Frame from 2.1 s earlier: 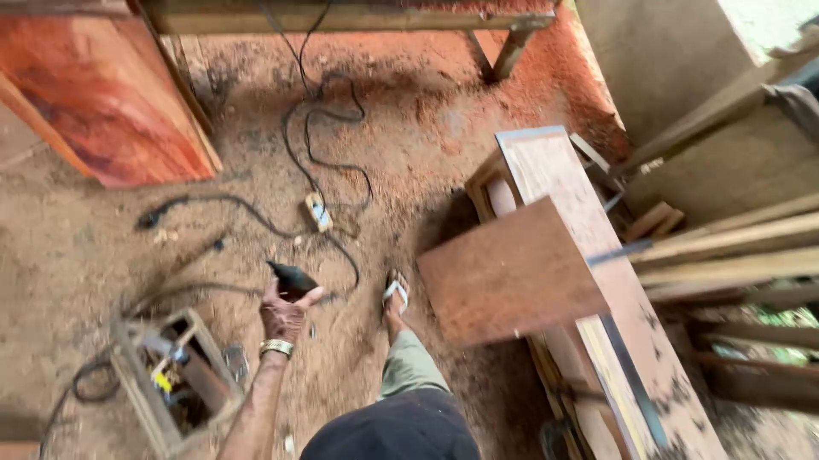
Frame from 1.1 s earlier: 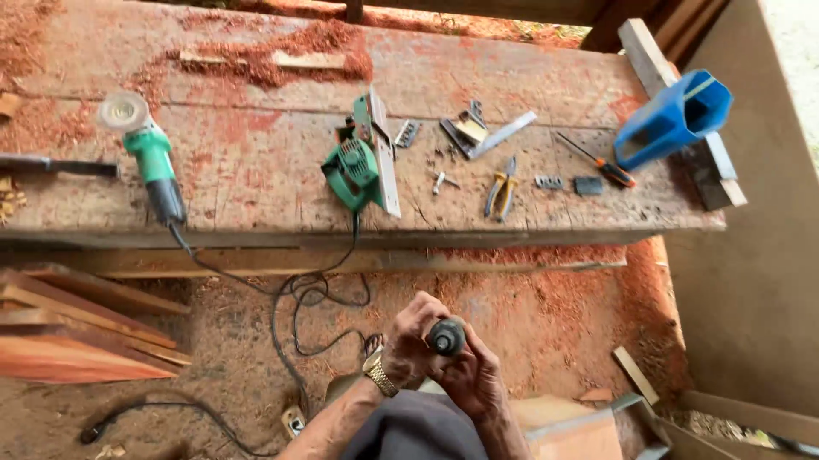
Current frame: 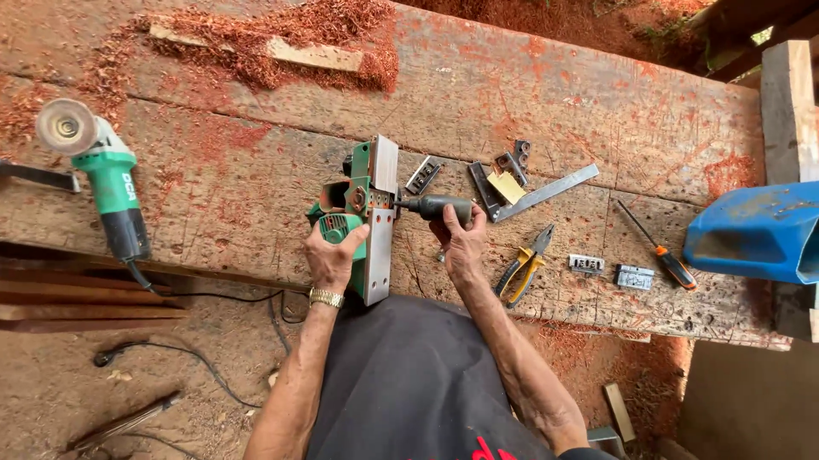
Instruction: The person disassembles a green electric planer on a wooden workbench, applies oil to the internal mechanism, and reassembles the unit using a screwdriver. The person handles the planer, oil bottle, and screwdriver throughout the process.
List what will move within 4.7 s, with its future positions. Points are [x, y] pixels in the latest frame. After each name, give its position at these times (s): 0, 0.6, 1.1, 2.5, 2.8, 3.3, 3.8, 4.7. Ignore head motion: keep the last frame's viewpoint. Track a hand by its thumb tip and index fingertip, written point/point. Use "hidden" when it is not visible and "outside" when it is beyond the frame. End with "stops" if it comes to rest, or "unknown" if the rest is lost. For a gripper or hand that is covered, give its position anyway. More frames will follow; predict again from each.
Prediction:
dark oil bottle: [440, 208] [435, 200] [430, 194] [395, 227] [347, 247] [333, 247] [326, 241] [321, 235]
green electric planer: [362, 217] [363, 212] [364, 211] [329, 229] [335, 238] stops
left hand: [362, 225]/[349, 222] [363, 219]/[348, 216] [363, 218]/[347, 214] [310, 261]/[314, 247] [313, 271]/[311, 252] stops
right hand: [450, 209]/[466, 200] [436, 203]/[464, 186] [422, 202]/[453, 177] [416, 231]/[424, 212] [360, 257]/[382, 229] [342, 257]/[371, 232] [331, 247]/[359, 217] [322, 238]/[349, 209]

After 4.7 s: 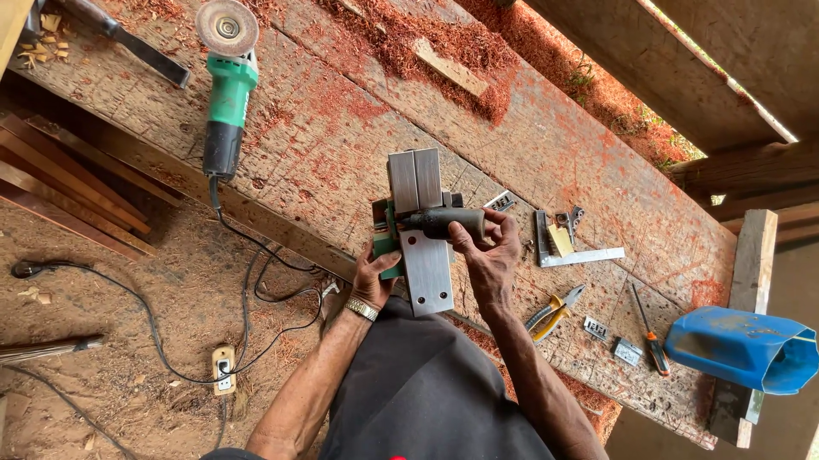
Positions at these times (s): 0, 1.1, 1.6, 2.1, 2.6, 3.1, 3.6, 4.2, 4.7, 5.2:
dark oil bottle: [448, 224] [450, 227] [512, 254] [527, 267] [541, 270] [544, 265] [541, 191] [536, 184] stops
green electric planer: [418, 231] [414, 232] [408, 233] [399, 234] [421, 228] [433, 234] [439, 231] [428, 220] [443, 224] [446, 225]
left hand: [395, 254]/[393, 235] [393, 255]/[392, 235] [387, 255]/[387, 238] [381, 257]/[383, 238] [400, 248]/[402, 233] [426, 236]/[408, 229] [433, 236]/[406, 217] [425, 230]/[406, 213] [437, 226]/[402, 190] [444, 223]/[407, 187]
right hand: [455, 227]/[479, 211] [467, 231]/[480, 218] [538, 258]/[512, 244] [548, 283]/[524, 259] [557, 293]/[534, 270] [530, 271]/[545, 254] [522, 193]/[552, 187] [560, 295]/[554, 301] [643, 350]/[657, 346] [651, 354]/[662, 353]

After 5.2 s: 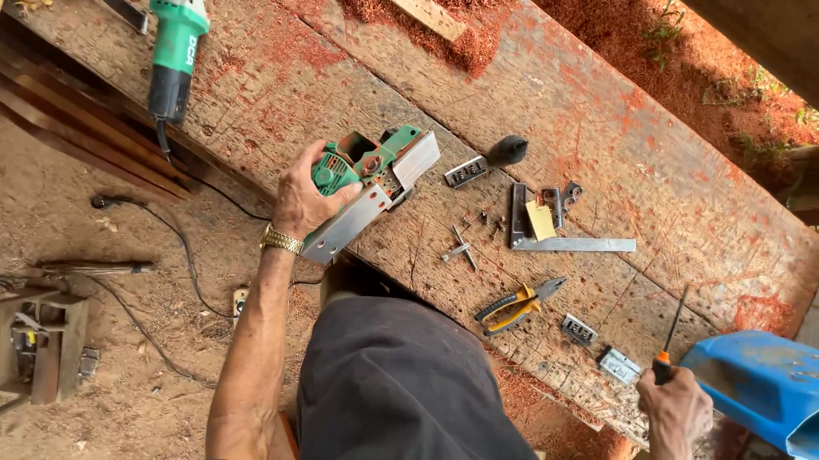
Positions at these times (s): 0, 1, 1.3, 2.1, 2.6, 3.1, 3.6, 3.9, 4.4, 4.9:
green electric planer: [367, 187] [362, 194] [356, 179] [349, 179] [356, 173] [362, 168] stops
orange and black screwdriver: [663, 355] [368, 259] [391, 247] [420, 244] [278, 270] [263, 240] [263, 244] stops
left hand: [359, 184]/[325, 141] [432, 146]/[410, 138] [388, 103]/[368, 114] [296, 133]/[271, 88] [311, 176]/[331, 107] stops
right hand: [651, 374]/[669, 377] [319, 258]/[339, 275] [348, 250]/[374, 247] [405, 253]/[428, 257] [246, 307]/[284, 290] [227, 268]/[268, 259] [227, 272]/[266, 266] [228, 274]/[267, 267] [229, 278]/[266, 271] [235, 279]/[270, 271]

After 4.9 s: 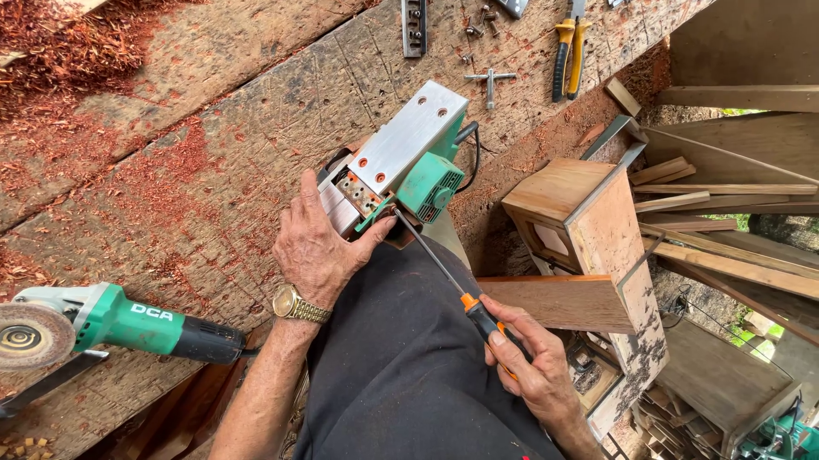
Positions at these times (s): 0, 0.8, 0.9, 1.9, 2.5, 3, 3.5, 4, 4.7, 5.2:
orange and black screwdriver: [468, 302] [487, 277] [474, 278] [489, 275] [489, 272] [489, 274] [488, 273] [487, 275] [488, 287] [493, 284]
left hand: [390, 228]/[306, 170] [379, 236]/[318, 182] [377, 236]/[317, 183] [379, 236]/[306, 170] [397, 218]/[397, 208] stops
right hand: [495, 338]/[484, 301] [515, 307]/[500, 288] [501, 318]/[492, 288] [498, 330]/[533, 253] [513, 315]/[536, 253] [508, 315]/[540, 246] [512, 321]/[540, 252] [511, 325]/[541, 250] [509, 334]/[511, 287] [529, 318]/[523, 278]

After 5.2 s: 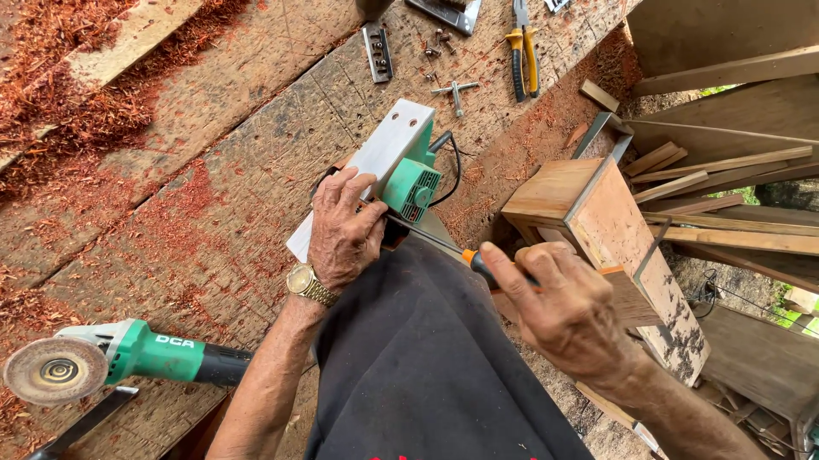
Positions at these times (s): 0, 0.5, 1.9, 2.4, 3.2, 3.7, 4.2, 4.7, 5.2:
orange and black screwdriver: [468, 257] [513, 272] [441, 305] [443, 304] [447, 294] [451, 281] [440, 268] [448, 279] [451, 282]
left hand: [380, 222]/[382, 208] [384, 221]/[377, 214] [362, 239]/[310, 194] [362, 242]/[315, 197] [367, 241]/[305, 202] [374, 243]/[312, 209] [365, 253]/[294, 206] [357, 243]/[301, 201] [378, 257]/[389, 228]
right hand: [509, 285]/[491, 244] [533, 312]/[548, 282] [469, 335]/[463, 308] [468, 332]/[463, 306] [479, 324]/[465, 293] [473, 308]/[459, 279] [469, 308]/[459, 250] [475, 307]/[465, 290] [506, 291]/[482, 293]

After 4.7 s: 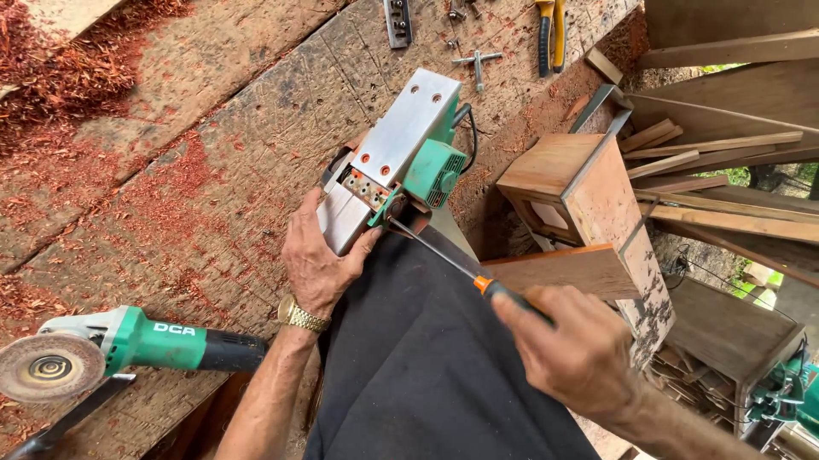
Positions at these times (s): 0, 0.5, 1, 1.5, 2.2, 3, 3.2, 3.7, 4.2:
orange and black screwdriver: [482, 284] [481, 284] [472, 293] [482, 293] [491, 285] [489, 296] [491, 283] [548, 256] [528, 83]
left hand: [376, 234]/[317, 188] [400, 250]/[416, 223] [407, 248]/[409, 229] [379, 233]/[320, 183] [391, 232]/[390, 212] [392, 231]/[402, 216] [394, 231]/[401, 218] [400, 228]/[399, 218] [284, 214]/[283, 202]
right hand: [511, 315]/[501, 297] [543, 299]/[512, 295] [510, 337]/[509, 294] [525, 328]/[508, 304] [508, 336]/[539, 259] [529, 329]/[507, 290] [512, 343]/[529, 268] [598, 278]/[593, 252] [509, 91]/[515, 93]

